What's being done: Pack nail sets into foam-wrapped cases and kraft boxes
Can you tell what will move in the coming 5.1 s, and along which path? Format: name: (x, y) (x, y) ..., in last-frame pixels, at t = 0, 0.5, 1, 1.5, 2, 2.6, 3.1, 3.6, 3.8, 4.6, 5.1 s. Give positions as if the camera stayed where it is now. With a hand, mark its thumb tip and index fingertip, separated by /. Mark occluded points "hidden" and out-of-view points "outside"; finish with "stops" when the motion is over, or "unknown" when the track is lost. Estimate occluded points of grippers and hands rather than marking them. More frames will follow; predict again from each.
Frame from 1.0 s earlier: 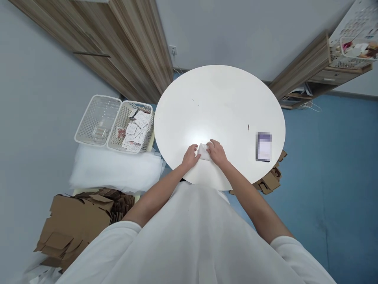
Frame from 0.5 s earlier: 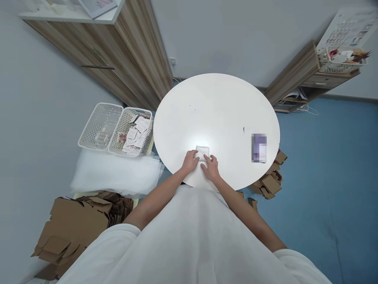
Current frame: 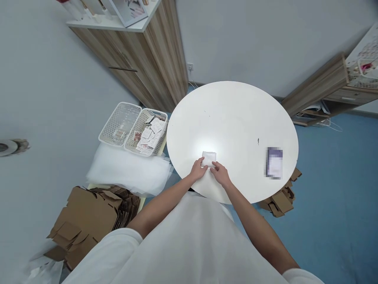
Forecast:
white foam-wrapped case: (209, 159) (181, 139) (177, 133) stops
brown kraft mailer box: (86, 221) (86, 221) (86, 221) (86, 221) (86, 221) (86, 221) (100, 213) (90, 215) (85, 220) (78, 227) (84, 226)
left hand: (207, 166)/(203, 158) (178, 148)/(176, 141) (174, 142)/(172, 135) (173, 144)/(170, 135) (170, 164)/(166, 154) (122, 215)/(122, 206) (95, 250)/(91, 241) (107, 241)/(101, 230) (99, 243)/(108, 236) (80, 264)/(90, 251) (70, 268)/(43, 272)
right hand: (212, 169)/(212, 162) (182, 148)/(184, 141) (177, 143)/(180, 135) (179, 145)/(183, 136) (186, 159)/(188, 149) (136, 201)/(137, 190) (115, 204)/(111, 196) (86, 209)/(96, 204) (78, 222)/(91, 205) (71, 235)/(82, 208) (77, 228)/(81, 212)

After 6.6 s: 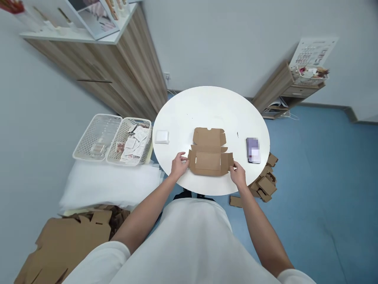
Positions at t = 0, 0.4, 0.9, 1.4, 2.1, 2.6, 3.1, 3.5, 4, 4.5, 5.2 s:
brown kraft mailer box: (209, 153) (210, 150) (212, 148) (214, 147) (214, 149) (212, 149) (211, 150) (210, 150) stops
left hand: (188, 161)/(186, 153) (192, 160)/(188, 150) (200, 172)/(204, 164) (204, 168)/(204, 150) (204, 168)/(207, 149) (196, 170)/(186, 152) (191, 163)/(190, 157) (198, 161)/(195, 157) (196, 161)/(194, 159) (193, 164)/(193, 160) (199, 175)/(197, 150)
right hand: (233, 166)/(230, 162) (232, 165)/(234, 161) (227, 141)/(228, 140) (228, 143)/(227, 146) (221, 160)/(225, 144) (218, 170)/(218, 150) (217, 170)/(217, 152) (215, 171)/(215, 152) (213, 174)/(213, 152) (214, 176)/(213, 153) (216, 174)/(213, 153)

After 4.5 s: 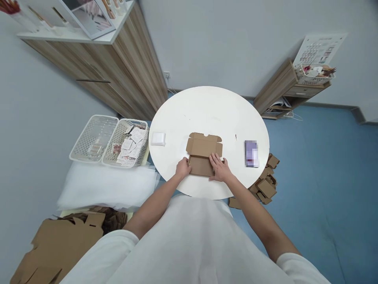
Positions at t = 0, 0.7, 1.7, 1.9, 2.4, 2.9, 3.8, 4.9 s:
brown kraft mailer box: (203, 155) (203, 155) (204, 155) (204, 155) (204, 155) (204, 155) (209, 155) (214, 149)
left hand: (189, 167)/(189, 163) (194, 179)/(193, 153) (196, 178)/(193, 153) (196, 178)/(194, 153) (196, 178)/(195, 154) (197, 179)/(195, 154) (201, 178)/(194, 156) (205, 174)/(196, 160)
right hand: (209, 180)/(209, 156) (211, 177)/(209, 156) (222, 164)/(222, 161) (220, 164)/(221, 161) (216, 166)/(218, 164) (217, 168)/(219, 167) (218, 168)/(221, 168) (226, 167)/(231, 162)

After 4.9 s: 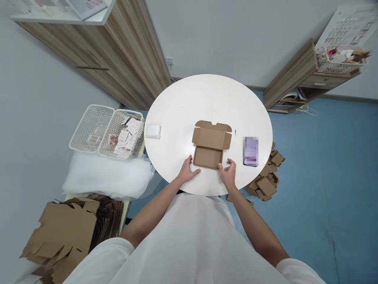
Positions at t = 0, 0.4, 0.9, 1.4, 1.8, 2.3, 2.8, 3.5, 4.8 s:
white foam-wrapped case: (153, 131) (153, 131) (153, 131) (166, 138) (195, 145) (211, 148) (209, 158) stops
brown kraft mailer box: (210, 147) (210, 147) (210, 147) (210, 147) (210, 147) (210, 147) (210, 147) (210, 147) (205, 154)
left hand: (199, 170)/(191, 155) (158, 146)/(152, 140) (152, 135)/(149, 130) (162, 144)/(164, 138) (189, 152)/(192, 144) (208, 154)/(209, 148) (207, 169)/(206, 162) (194, 144)/(191, 139) (182, 136)/(195, 143)
right hand: (221, 165)/(227, 160) (174, 155)/(177, 150) (156, 133)/(159, 131) (166, 146)/(169, 141) (196, 155)/(197, 150) (218, 155)/(216, 152) (212, 167)/(210, 161) (233, 147)/(233, 145) (234, 151)/(222, 149)

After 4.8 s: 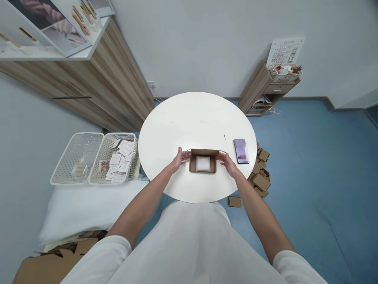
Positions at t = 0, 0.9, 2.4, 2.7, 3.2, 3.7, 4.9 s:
brown kraft mailer box: (203, 160) (202, 168) (201, 161) (202, 161) (201, 160) (200, 160) (201, 167)
left hand: (179, 147)/(192, 152) (190, 169)/(188, 164) (189, 162)/(188, 151) (188, 159)/(188, 152) (187, 160)/(188, 152) (187, 162)/(188, 154) (195, 172)/(189, 166)
right hand: (228, 152)/(217, 153) (213, 170)/(215, 166) (216, 158)/(216, 167) (215, 159)/(213, 158) (214, 163)/(214, 156) (214, 165)/(214, 157) (212, 172)/(214, 165)

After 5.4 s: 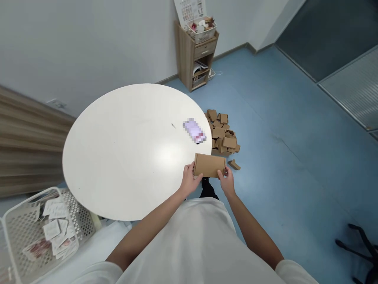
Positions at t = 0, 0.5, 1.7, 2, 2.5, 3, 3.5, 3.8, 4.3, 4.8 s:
brown kraft mailer box: (210, 166) (255, 136) hidden hidden hidden hidden hidden hidden hidden hidden
white nail set card: hidden hidden hidden hidden (48, 248) (40, 240) (42, 236) (42, 237) (29, 240) (95, 200)
left hand: (201, 175)/(194, 162) (250, 143)/(242, 133) (132, 231)/(128, 224) (114, 249)/(111, 243) (64, 254)/(62, 253) (55, 239)/(50, 238) (54, 238)/(48, 234) (52, 240)/(46, 234) (42, 239)/(34, 235) (105, 201)/(102, 194)

